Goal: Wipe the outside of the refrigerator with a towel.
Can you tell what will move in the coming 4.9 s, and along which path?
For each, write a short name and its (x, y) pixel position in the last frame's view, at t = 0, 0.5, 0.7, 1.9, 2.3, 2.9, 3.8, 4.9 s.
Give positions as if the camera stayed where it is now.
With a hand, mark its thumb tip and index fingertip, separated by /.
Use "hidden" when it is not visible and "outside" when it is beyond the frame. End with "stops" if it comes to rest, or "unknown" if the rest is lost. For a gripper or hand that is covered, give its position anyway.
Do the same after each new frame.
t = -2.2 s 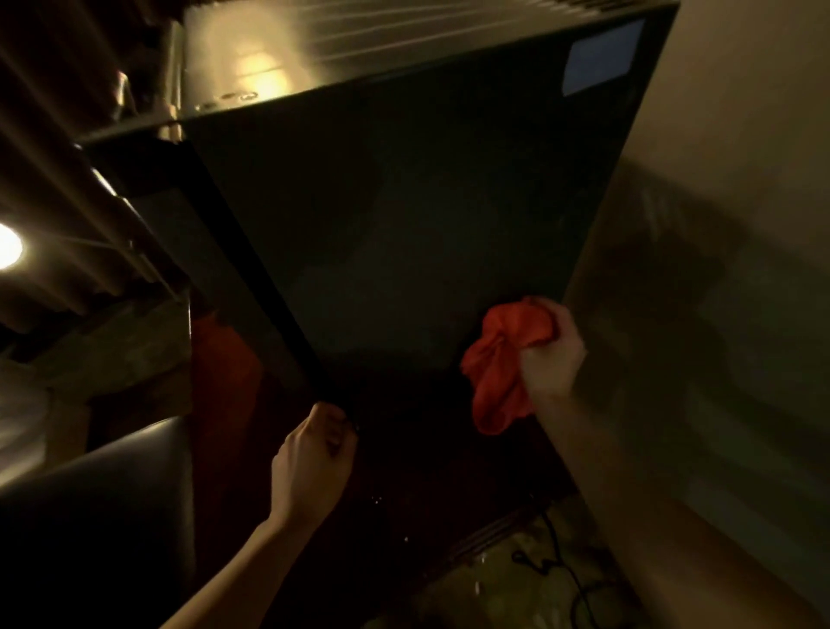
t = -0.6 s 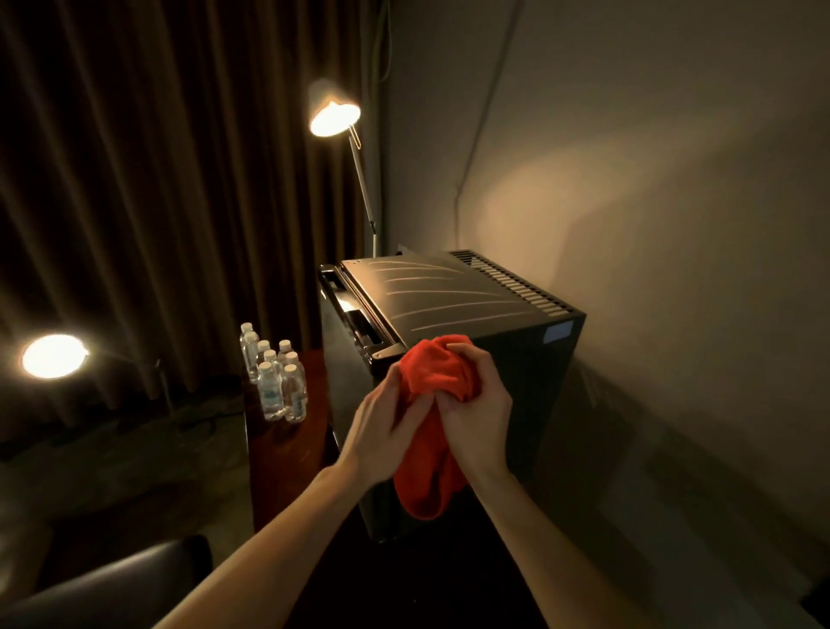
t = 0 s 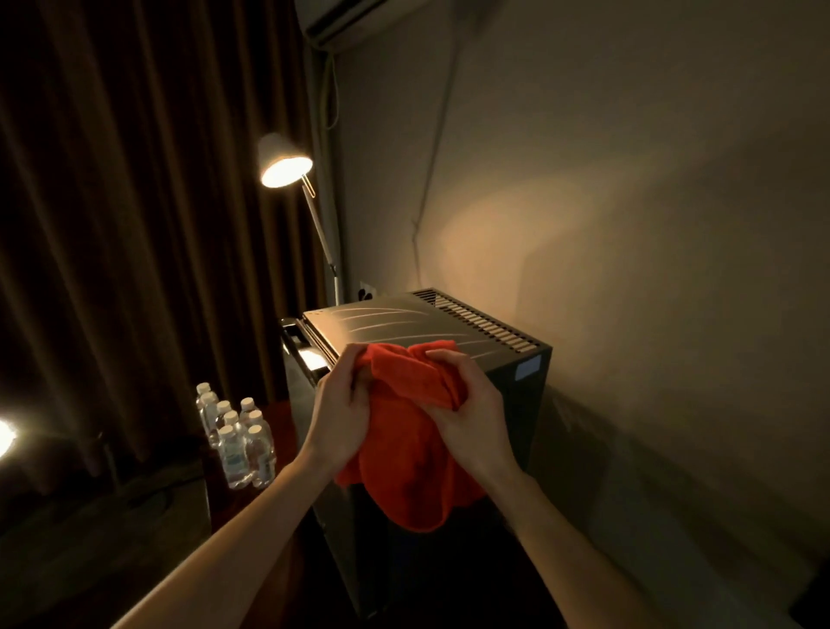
red towel: (407, 432) (345, 404) (350, 404) (346, 384) (360, 387) (442, 360) (421, 346) (408, 323)
left hand: (368, 365)/(383, 355) (346, 359)/(341, 344) (355, 363)/(350, 345) (377, 343)/(398, 317) (380, 361)/(413, 337) (437, 347)/(462, 328) (411, 335)/(437, 325) (390, 321)/(417, 312)
right hand: (410, 386)/(425, 349) (348, 360)/(366, 337) (354, 365)/(375, 344) (376, 364)/(389, 343) (395, 367)/(407, 343) (465, 346)/(478, 327) (427, 337)/(445, 322) (397, 313)/(418, 301)

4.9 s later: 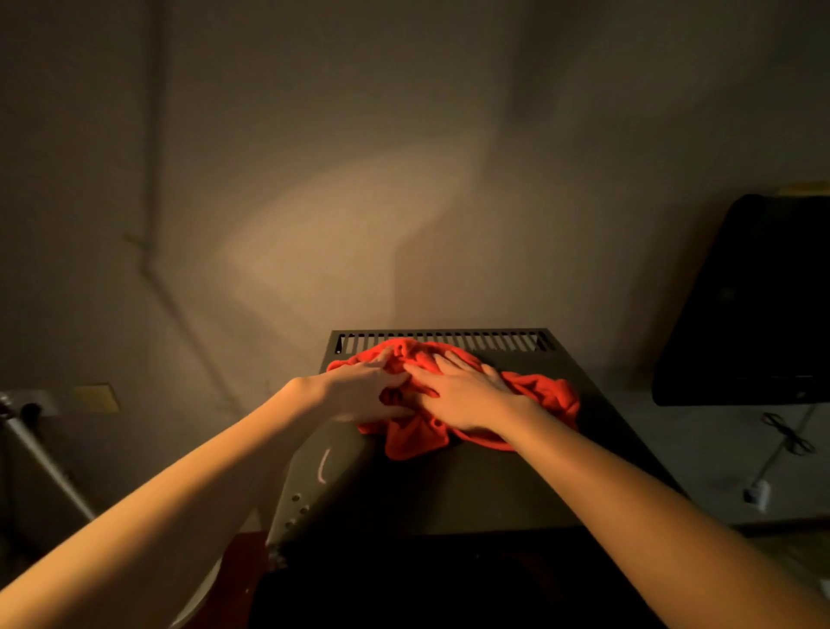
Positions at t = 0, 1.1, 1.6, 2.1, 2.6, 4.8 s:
red towel: (434, 396) (377, 488) (528, 451) (499, 366) (407, 391) (371, 455)
left hand: (411, 411)/(413, 374) (340, 542)/(337, 451) (544, 483)/(524, 411) (498, 377)/(483, 341) (406, 419)/(384, 369) (296, 478)/(299, 475)
right hand: (410, 393)/(406, 358) (333, 517)/(331, 453) (530, 448)/(521, 394) (489, 354)/(481, 326) (391, 393)/(380, 357) (343, 454)/(351, 406)

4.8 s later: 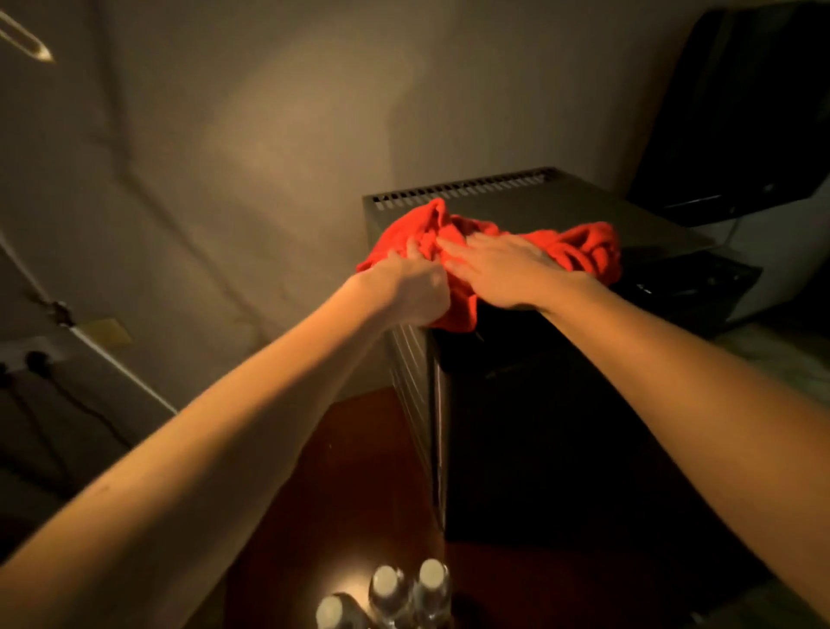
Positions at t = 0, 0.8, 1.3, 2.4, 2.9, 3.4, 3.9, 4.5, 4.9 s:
red towel: (467, 259) (452, 264) (498, 237) (362, 308) (380, 366) (420, 390) (418, 364) (429, 352) (398, 293)
left hand: (407, 293)/(395, 302) (429, 277)/(429, 244) (500, 248)/(484, 218) (316, 327)/(342, 310) (318, 405)/(332, 385) (386, 429)/(396, 415) (391, 414)/(384, 369) (403, 387)/(414, 367) (383, 336)/(372, 296)
right hand: (450, 257)/(439, 225) (452, 265)/(437, 233) (508, 229)/(500, 201) (324, 312)/(343, 304) (326, 401)/(353, 390) (394, 413)/(409, 399) (395, 372)/(416, 346) (402, 380)/(426, 363) (366, 293)/(364, 273)

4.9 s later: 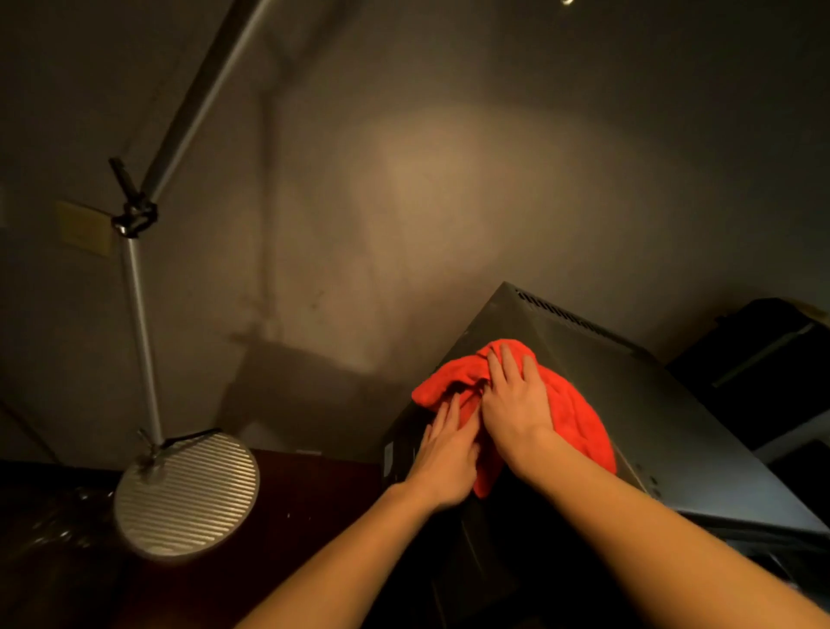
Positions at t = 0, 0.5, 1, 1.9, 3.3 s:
red towel: (516, 409) (491, 432) (501, 558) (417, 474) (461, 513)
left hand: (471, 443)/(479, 392) (428, 454)/(429, 419) (441, 561)/(442, 514) (354, 531)/(343, 498) (421, 516)/(403, 482)
right hand: (484, 389)/(481, 362) (451, 426)/(457, 425) (467, 566)/(457, 517) (395, 489)/(398, 467) (428, 516)/(416, 490)

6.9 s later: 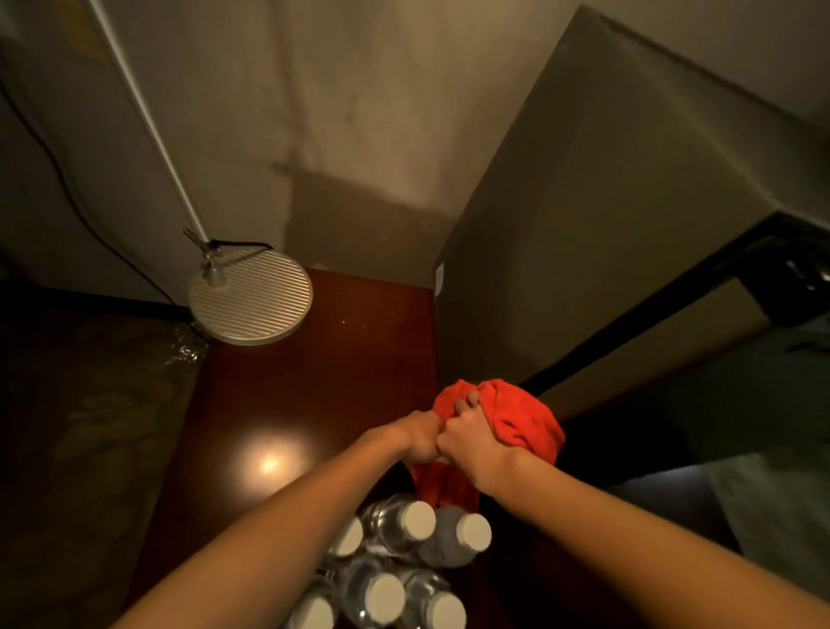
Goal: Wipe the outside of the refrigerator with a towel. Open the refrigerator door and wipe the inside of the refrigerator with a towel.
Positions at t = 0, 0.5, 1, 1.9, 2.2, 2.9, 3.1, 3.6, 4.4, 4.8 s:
red towel: (490, 431) (560, 403) (729, 337) outside (654, 246) (735, 305) (704, 382) outside outside outside
black mini refrigerator door: (707, 396) (707, 396) (707, 396) (707, 396) (707, 396) (735, 426) (742, 438) outside outside outside

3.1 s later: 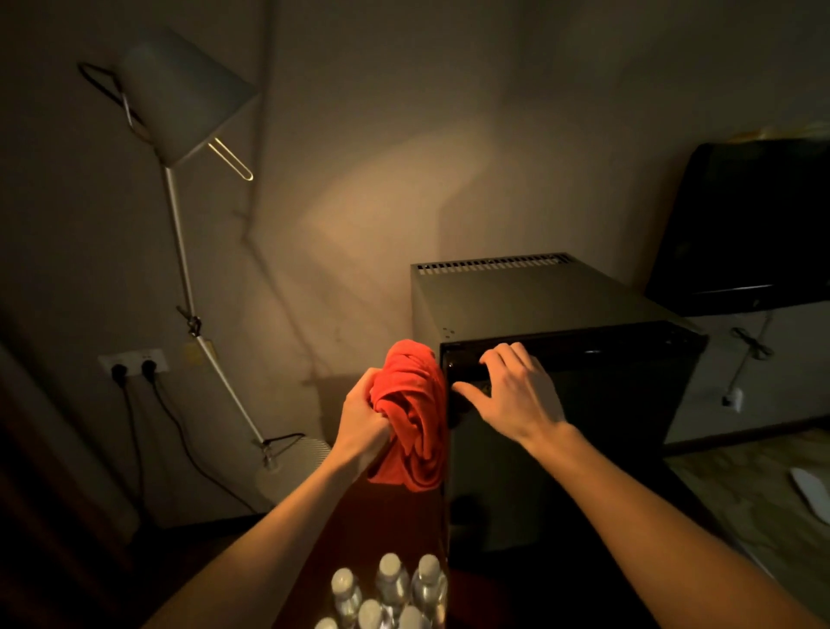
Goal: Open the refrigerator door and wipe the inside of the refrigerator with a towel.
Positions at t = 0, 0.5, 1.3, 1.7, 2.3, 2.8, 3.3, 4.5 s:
red towel: (411, 415) (453, 465) (609, 578) (616, 563) (582, 532) (606, 507) (617, 581) (621, 553)
black mini refrigerator door: (568, 447) (602, 544) (720, 565) (768, 598) (802, 596) (811, 560) outside outside
left hand: (407, 404)/(400, 395) (453, 449)/(438, 435) (589, 555)/(589, 527) (593, 564)/(596, 534) (565, 522)/(569, 499) (594, 498)/(588, 481) (608, 562)/(587, 546) (613, 539)/(596, 524)
right hand: (456, 383)/(485, 369) (550, 492)/(582, 447) outside/(679, 607) outside/(669, 627) (678, 601)/(710, 564) (679, 565)/(696, 524) (762, 592)/(758, 543) (683, 528)/(717, 486)

